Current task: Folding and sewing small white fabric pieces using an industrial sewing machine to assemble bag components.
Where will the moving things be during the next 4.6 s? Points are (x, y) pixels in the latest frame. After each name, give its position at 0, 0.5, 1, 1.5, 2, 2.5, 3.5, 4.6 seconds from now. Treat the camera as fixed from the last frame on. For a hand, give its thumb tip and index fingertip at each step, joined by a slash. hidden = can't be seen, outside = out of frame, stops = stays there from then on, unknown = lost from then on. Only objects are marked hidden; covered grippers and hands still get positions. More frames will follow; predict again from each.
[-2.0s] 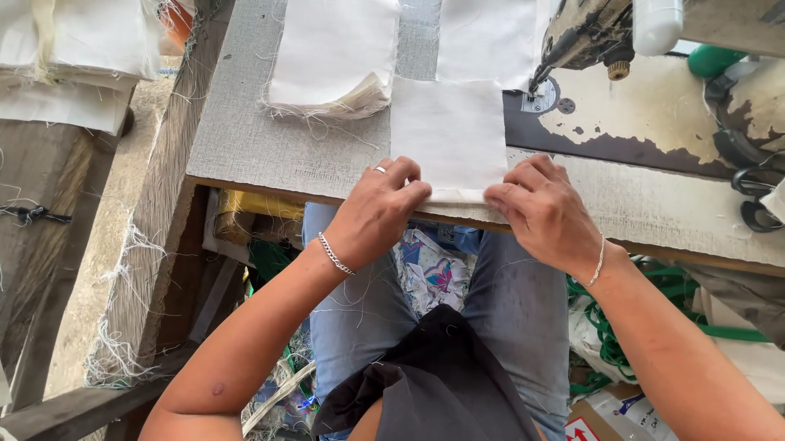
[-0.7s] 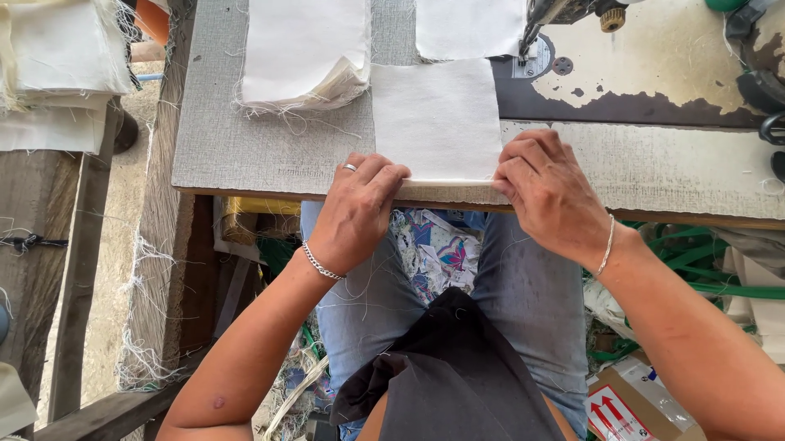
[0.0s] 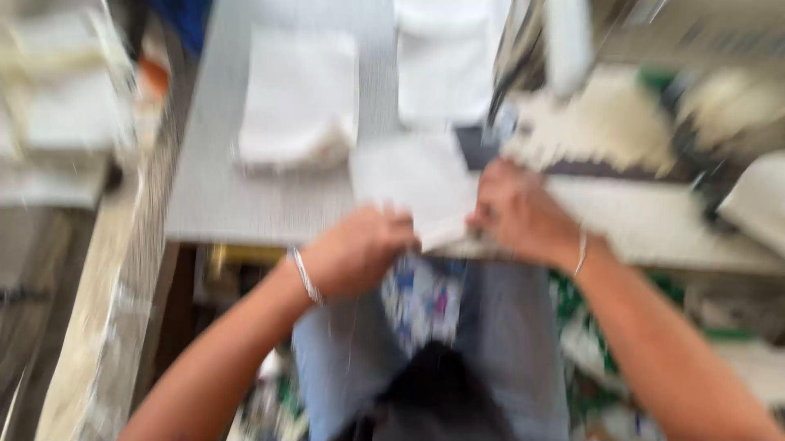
white fabric square: (415, 186) (414, 197) (432, 205) (444, 183) (447, 173) (454, 169) (458, 168) (455, 94)
left hand: (406, 240)/(416, 247) (456, 236)/(471, 207) (467, 238)/(485, 198) (490, 205)/(494, 158) (493, 196)/(497, 153) (480, 223)/(495, 201) (473, 267)/(487, 228) (478, 185)/(484, 152)
right hand: (469, 214)/(490, 215) (493, 187)/(492, 187) (488, 214)/(487, 191) (490, 177)/(492, 146) (495, 173)/(493, 138) (498, 223)/(493, 200) (492, 267)/(497, 222) (494, 192)/(497, 157)

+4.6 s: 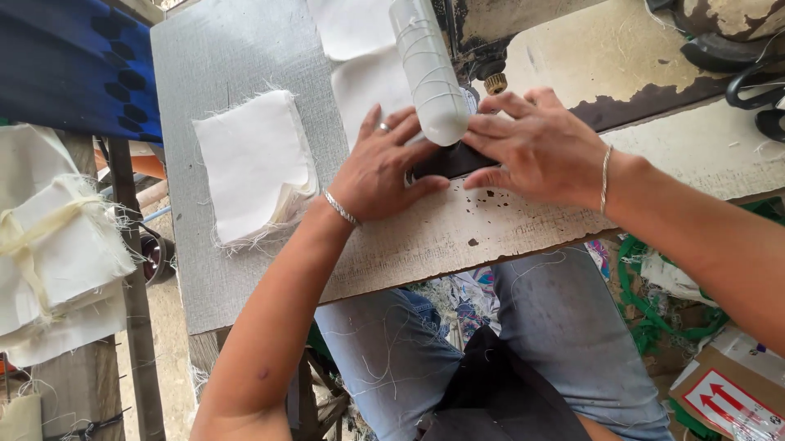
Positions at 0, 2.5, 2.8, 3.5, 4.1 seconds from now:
white fabric square: (383, 100) hidden hidden (383, 68) (383, 68)
white fabric square: (255, 165) (379, 177) (377, 194) (382, 205) (381, 201)
left hand: (451, 182)/(448, 140) (384, 232)/(392, 221) (400, 260)/(381, 249) (383, 277)/(383, 278) (363, 270)/(368, 257)

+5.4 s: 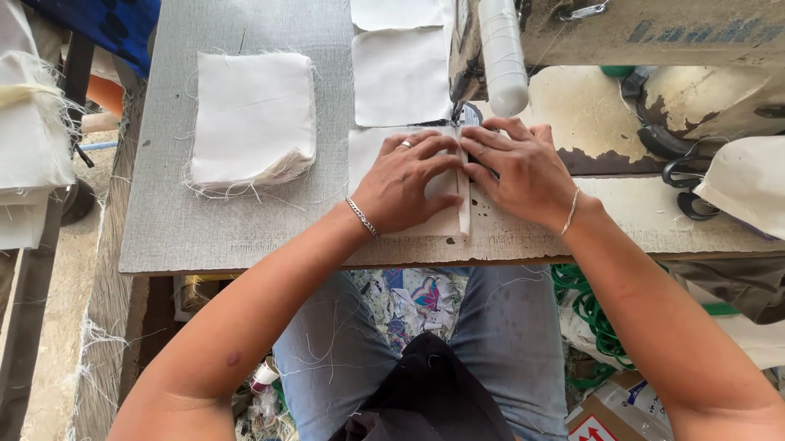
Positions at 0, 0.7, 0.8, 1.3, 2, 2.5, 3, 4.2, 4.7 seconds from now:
white fabric square: (406, 181) (405, 173) (407, 170) (407, 175) (399, 91) (398, 79) stops
white fabric square: (253, 119) (253, 119) (253, 119) (253, 119) (253, 119) (254, 111) (256, 111) (373, 194) (377, 197)
left hand: (459, 201)/(465, 165) (451, 224)/(468, 203) (445, 239)/(467, 214) (443, 250)/(465, 228) (443, 166)/(458, 140) (288, 177)/(277, 158) (270, 152)/(259, 145) (357, 264)/(366, 255) (362, 268)/(365, 263)
right hand: (464, 165)/(457, 141) (465, 218)/(460, 196) (466, 244)/(463, 216) (471, 255)/(464, 226) (463, 165)/(466, 137) (465, 163)/(461, 131) (460, 165)/(458, 130) (424, 250)/(421, 243) (426, 265)/(426, 256)

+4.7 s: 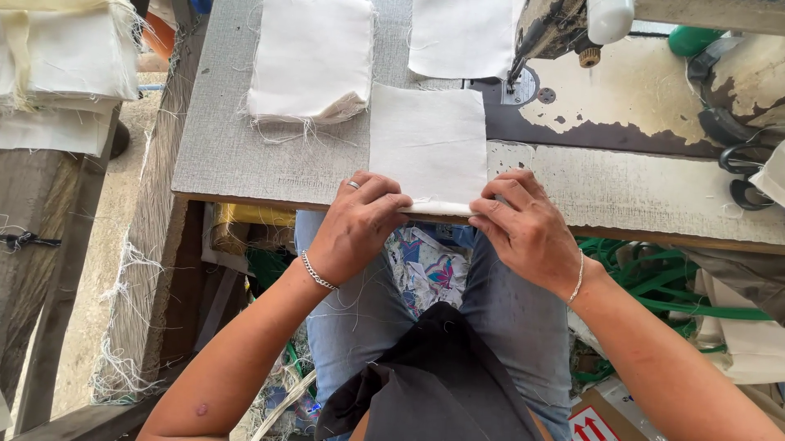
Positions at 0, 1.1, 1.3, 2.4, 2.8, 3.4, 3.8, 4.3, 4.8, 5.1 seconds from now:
white fabric square: (428, 148) (422, 143) (422, 157) (458, 140) (461, 130) (462, 130) (464, 80) (463, 40) stops
left hand: (406, 213)/(411, 207) (402, 192)/(422, 193) (434, 206)/(448, 208) (511, 150)/(507, 124) (496, 169)/(512, 160) (492, 200)/(510, 185) (505, 154)/(511, 135) (388, 75)/(392, 45) (327, 103)/(329, 102) (328, 94)/(325, 94)
right hand: (472, 216)/(472, 208) (472, 179)/(508, 183) (504, 159)/(542, 155) (515, 137)/(514, 97) (514, 191)/(512, 166) (510, 220)/(513, 185) (511, 165)/(517, 133) (519, 138)/(523, 86) (515, 134)/(518, 85) (511, 136)/(516, 87)

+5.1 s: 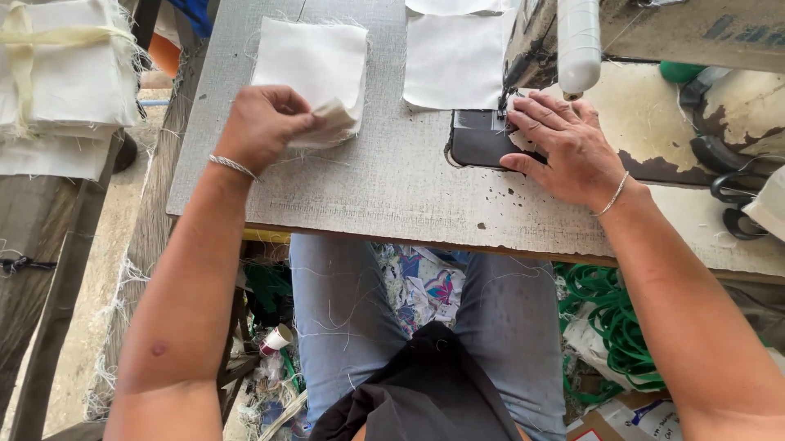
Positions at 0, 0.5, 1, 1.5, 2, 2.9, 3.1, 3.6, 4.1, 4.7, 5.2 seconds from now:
white fabric square: (312, 76) (397, 150) (425, 170) (428, 169) (424, 171) (432, 163) (430, 175) (445, 167) (447, 151) (453, 148) (455, 143)
left hand: (321, 121)/(318, 120) (432, 204)/(428, 208) (387, 231)/(400, 223) (397, 243)/(399, 231) (390, 225)/(393, 224) (453, 220)/(453, 224) (471, 222)/(477, 216) (493, 199)/(512, 171) (495, 183)/(510, 156) (475, 228)/(496, 206) (474, 237)/(499, 203)
right hand: (502, 162)/(507, 114) (465, 216)/(466, 186) (466, 230)/(467, 224) (472, 235)/(470, 228) (474, 222)/(485, 228) (508, 186)/(516, 186) (490, 215)/(492, 186) (507, 168)/(501, 139) (509, 158)/(505, 124) (499, 248)/(501, 208) (499, 242)/(503, 204)

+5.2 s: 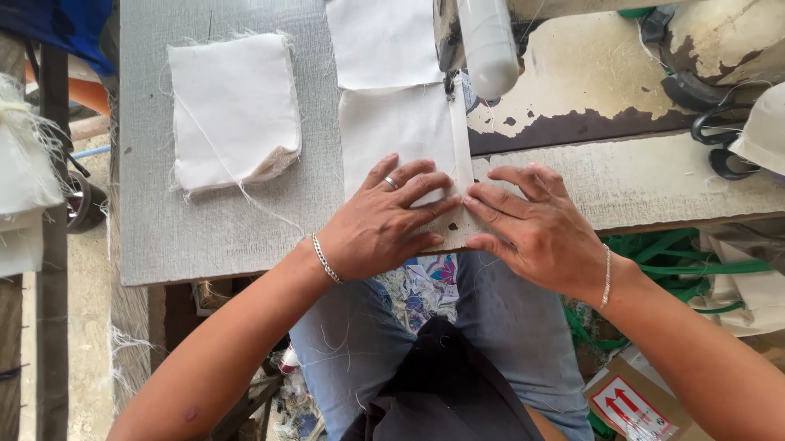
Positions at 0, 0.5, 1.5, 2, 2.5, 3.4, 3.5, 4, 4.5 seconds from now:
white fabric square: (402, 142) (391, 82) (381, 50) stops
white fabric square: (233, 111) (233, 111) (236, 103) (236, 108) (361, 168) (391, 185) (390, 187) (391, 168) (384, 164)
left hand: (444, 240)/(462, 199) (435, 169)/(454, 143) (267, 158)/(265, 161) (217, 114)/(220, 108) (423, 231)/(412, 226) (362, 240)/(375, 236) (375, 251)/(376, 240) (381, 194)/(351, 139) (389, 235)/(387, 229)
right hand: (469, 242)/(466, 200) (464, 182)/(465, 151) (461, 142)/(458, 101) (458, 139)/(456, 102) (423, 243)/(417, 215) (435, 224)/(433, 220) (438, 228)/(432, 222) (440, 218)/(430, 218) (437, 221)/(436, 218)

